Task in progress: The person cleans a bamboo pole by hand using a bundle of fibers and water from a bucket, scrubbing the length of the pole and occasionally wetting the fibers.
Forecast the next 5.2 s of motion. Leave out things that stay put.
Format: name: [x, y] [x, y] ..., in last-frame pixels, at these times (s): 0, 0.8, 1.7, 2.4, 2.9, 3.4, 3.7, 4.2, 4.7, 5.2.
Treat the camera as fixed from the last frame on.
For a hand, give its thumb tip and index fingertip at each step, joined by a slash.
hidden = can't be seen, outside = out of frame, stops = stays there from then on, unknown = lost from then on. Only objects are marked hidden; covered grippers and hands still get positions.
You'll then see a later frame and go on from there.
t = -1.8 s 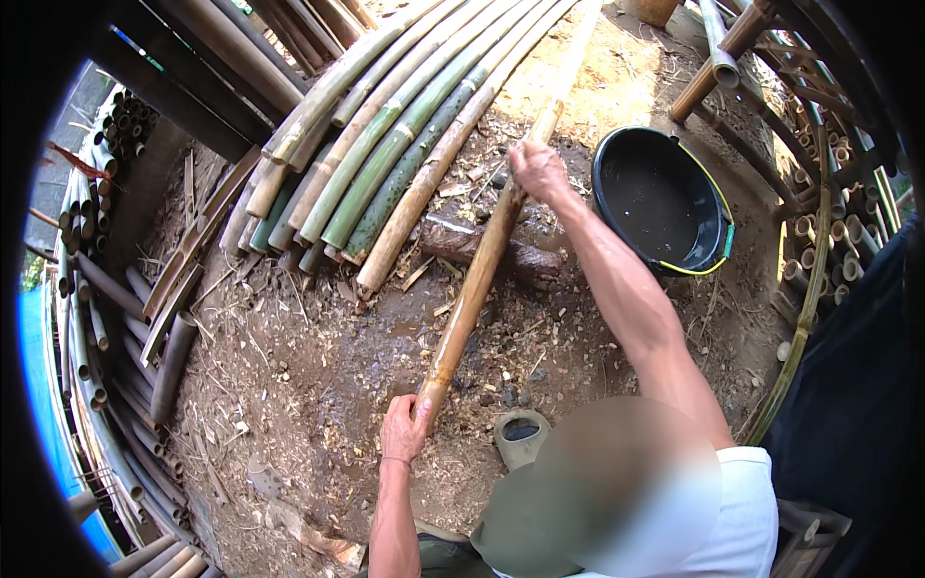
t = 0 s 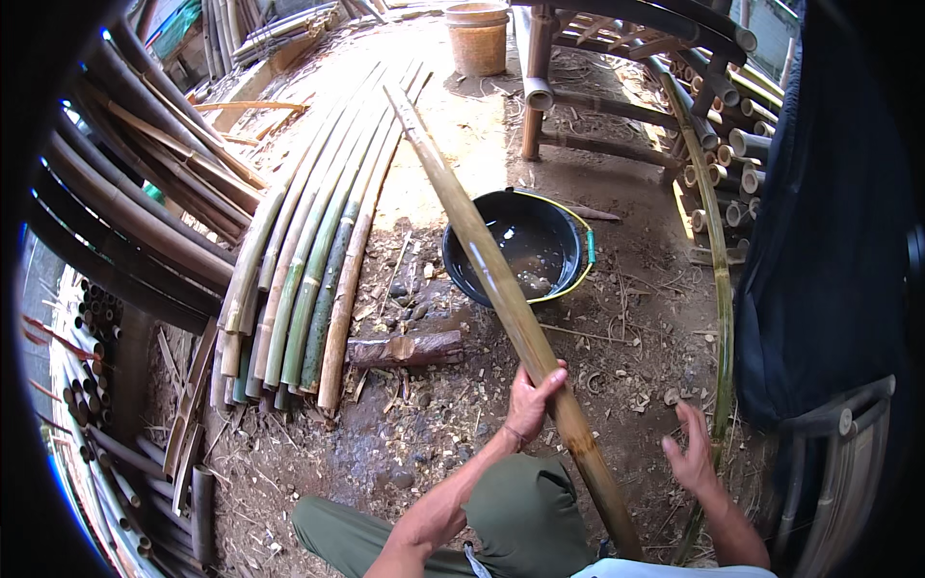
tan bamboo pole: [528, 340] [683, 189] [638, 252] [715, 249] [702, 296] [723, 319] [741, 398] [651, 197] stops
bundle of scrubbing fibers: hidden [482, 294] [544, 208] [506, 265] [508, 277] [508, 277] [508, 277] [508, 277] [508, 277] [501, 288]
left hand: [558, 371]/[546, 359] [515, 307]/[507, 284] [550, 218]/[542, 202] [494, 266]/[479, 251] [459, 284]/[455, 259] [480, 288]/[473, 274] [482, 283]/[474, 278] [502, 280]/[493, 266] [304, 393]/[280, 399] [305, 385]/[282, 373]
right hand: [650, 451]/[668, 409] [680, 455]/[682, 437] [622, 512]/[637, 482] [672, 497]/[671, 480] [684, 262]/[708, 247] [676, 356]/[703, 337] [690, 430]/[713, 416] [679, 404]/[705, 387] [514, 300]/[517, 261] [496, 301]/[499, 287]

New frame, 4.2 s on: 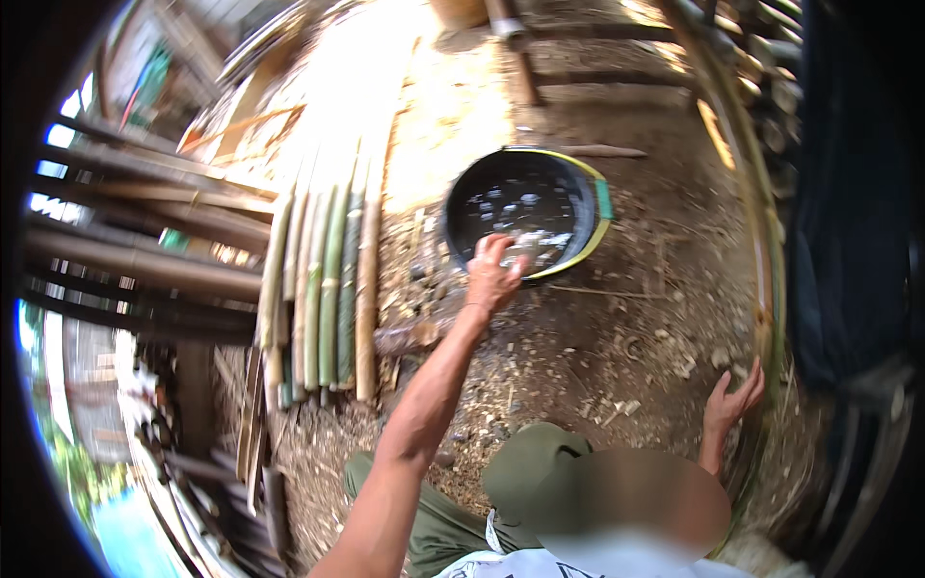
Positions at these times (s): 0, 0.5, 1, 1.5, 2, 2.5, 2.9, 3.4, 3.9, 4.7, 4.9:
green bamboo pole: [334, 249] [334, 249] [334, 249] [389, 274] [407, 477] [414, 505] [422, 537] [417, 545] [423, 544] [414, 543] [416, 542]
bundle of scrubbing fibers: [529, 249] [529, 249] [528, 258] [547, 242] [560, 206] [479, 237] [439, 524] outside [455, 560] outside [449, 567]
left hand: [521, 256]/[510, 241] [354, 393]/[334, 403] [355, 385]/[332, 377] [422, 406]/[407, 391] [451, 573]/[433, 558] outside outside outside outside outside outside
right hand: [730, 376]/[758, 358] [538, 275]/[537, 230] [524, 274]/[529, 255] [537, 262]/[549, 257] [553, 210]/[555, 214] [470, 240]/[457, 229] [458, 519]/[441, 528] outside [463, 552]/[441, 555] outside [458, 559]/[442, 566]

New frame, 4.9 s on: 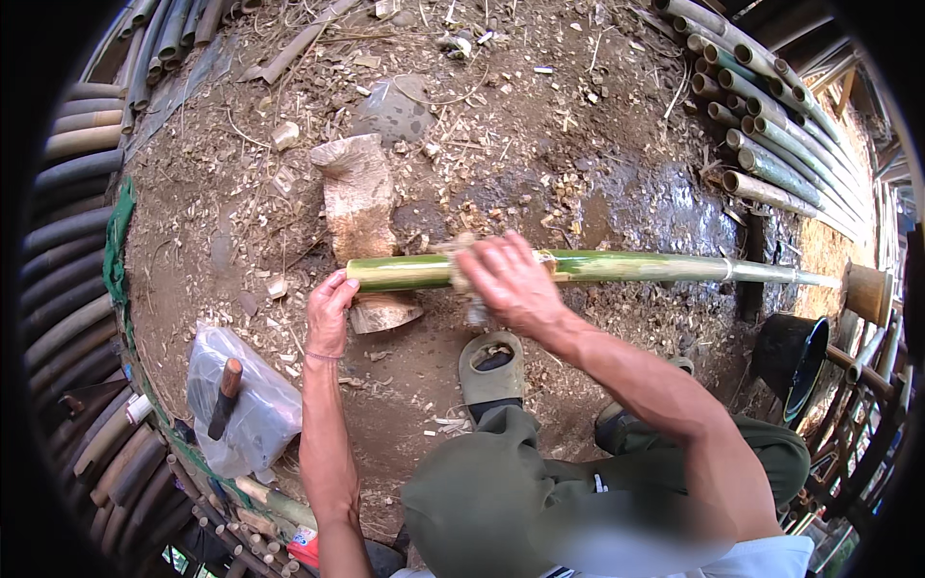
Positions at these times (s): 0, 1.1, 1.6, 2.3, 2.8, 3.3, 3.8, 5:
green bamboo pole: [629, 266] [581, 269] [653, 270] [660, 264] [663, 268] [668, 266] [681, 269] [679, 269]
bundle of scrubbing fibers: [468, 269] [397, 270] [680, 276] [620, 268] [663, 274] [579, 270] [594, 275] [816, 369]
left hand: [352, 279]/[360, 270] [306, 260]/[317, 263] [336, 242]/[304, 230] [516, 296]/[506, 279] [503, 285]/[514, 244] [491, 292]/[485, 277] [515, 275]/[523, 245] [529, 281]/[542, 240]
right hand: [485, 278]/[464, 252] [418, 273]/[401, 242] [679, 274]/[668, 253] [616, 266]/[622, 248] [660, 264]/[664, 250] [573, 269]/[581, 248] [608, 261]/[610, 258] [814, 364]/[810, 353]

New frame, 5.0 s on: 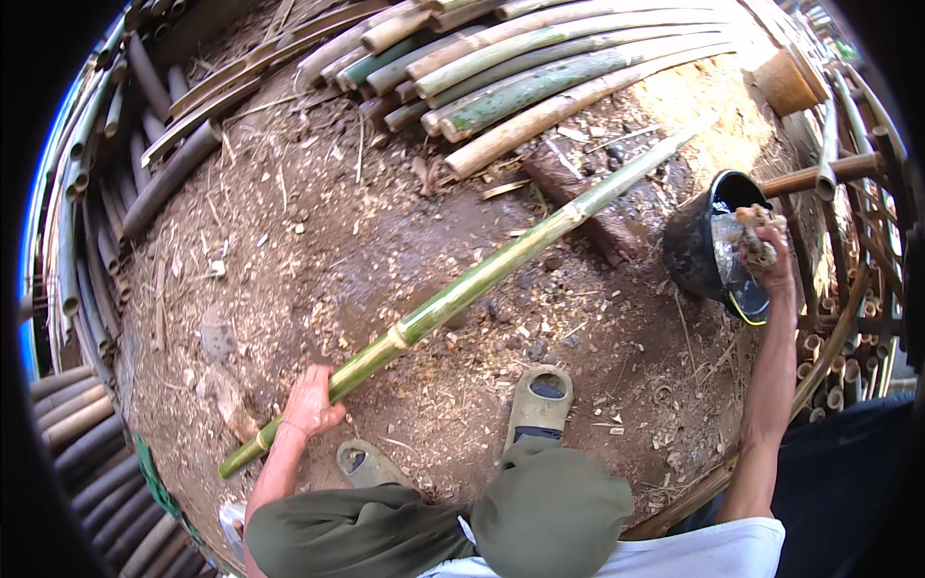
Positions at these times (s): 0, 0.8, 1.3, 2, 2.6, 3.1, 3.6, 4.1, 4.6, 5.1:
green bamboo pole: [434, 314] [401, 340] [423, 325] [416, 339] [405, 343] [424, 327] [466, 298] [425, 328] [425, 325] [417, 332]
bundle of scrubbing fibers: [757, 234] [541, 241] [574, 219] [472, 283] [417, 336] [660, 200] [736, 279] [611, 199] [581, 201] [580, 200]
left hand: [342, 402]/[334, 366] [375, 388]/[369, 374] [377, 378]/[365, 360] [385, 381]/[373, 355] [386, 390]/[369, 342] [356, 399]/[351, 380] [416, 368]/[394, 314] [420, 352]/[405, 327] [420, 361]/[421, 351] [412, 357]/[399, 324]
right hand: [749, 231]/[736, 222] [512, 243]/[519, 232] [541, 226]/[551, 218] [469, 285]/[467, 268] [425, 319]/[420, 304] [659, 180]/[659, 172] [710, 273]/[708, 265] [606, 198]/[597, 188] [575, 199]/[574, 188] [572, 199]/[575, 192]

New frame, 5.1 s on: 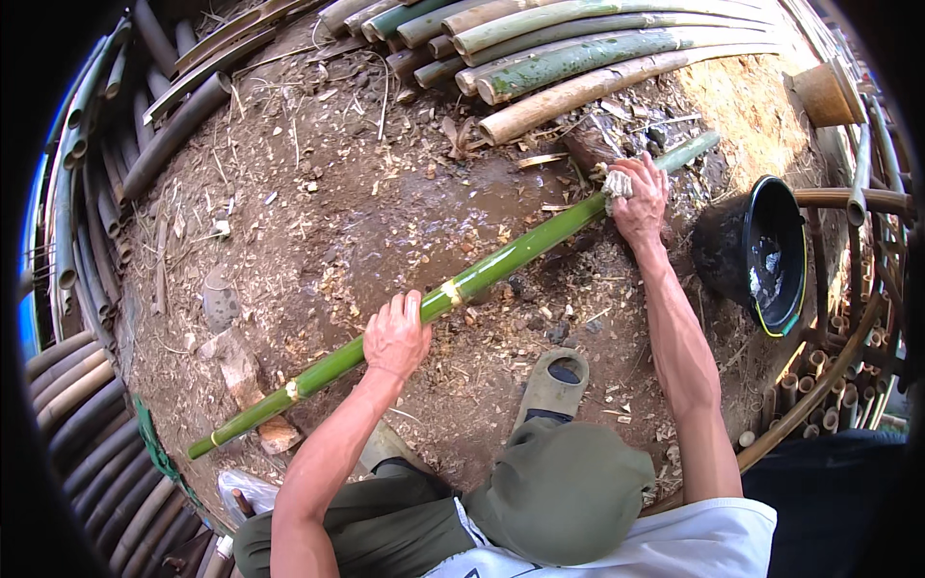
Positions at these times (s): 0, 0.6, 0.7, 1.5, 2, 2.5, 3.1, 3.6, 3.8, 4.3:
green bamboo pole: [431, 305] [435, 308] [433, 307] [419, 317] [447, 295] [399, 335] [413, 324] [427, 319] [421, 322] [419, 318]
bundle of scrubbing fibers: [616, 184] [574, 215] [539, 240] [522, 247] [629, 181] [536, 238] [540, 238] [604, 196] [527, 250] [633, 167]
left hand: [424, 331]/[413, 295] [421, 337]/[416, 316] [422, 335]/[416, 309] [412, 350]/[413, 348] [452, 314]/[432, 289] [367, 374]/[354, 364] [428, 330]/[415, 314] [429, 332]/[419, 308] [425, 332]/[415, 309] [425, 333]/[415, 321]
right hand: [608, 181]/[611, 174] [553, 220]/[552, 202] [522, 244]/[518, 221] [529, 239]/[521, 221] [621, 177]/[620, 163] [551, 223]/[549, 216] [547, 224]/[549, 215] [587, 195]/[589, 188] [540, 230]/[537, 217] [626, 170]/[631, 155]

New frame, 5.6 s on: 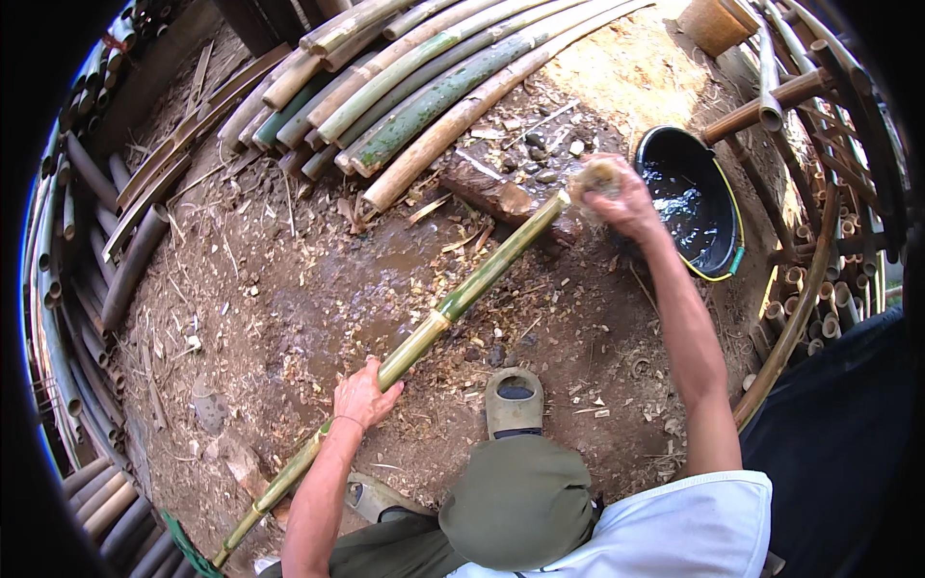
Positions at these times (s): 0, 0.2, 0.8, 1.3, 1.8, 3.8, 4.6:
green bamboo pole: [384, 377] [370, 386] [367, 378] [351, 377] [357, 375] [850, 163] [818, 434]
bundle of scrubbing fibers: [597, 181] [381, 372] [429, 307] [397, 313] [501, 193] [722, 256] [722, 256]
left hand: [399, 385]/[376, 370] [391, 391]/[375, 375] [389, 385]/[364, 367] [374, 382]/[370, 373] [365, 385]/[349, 373] unknown
right hand: [579, 201]/[580, 183] [391, 353]/[391, 345] [437, 288]/[431, 278] [410, 303]/[400, 289] [496, 202]/[499, 185] [750, 371]/[784, 289] [677, 567]/[687, 562]

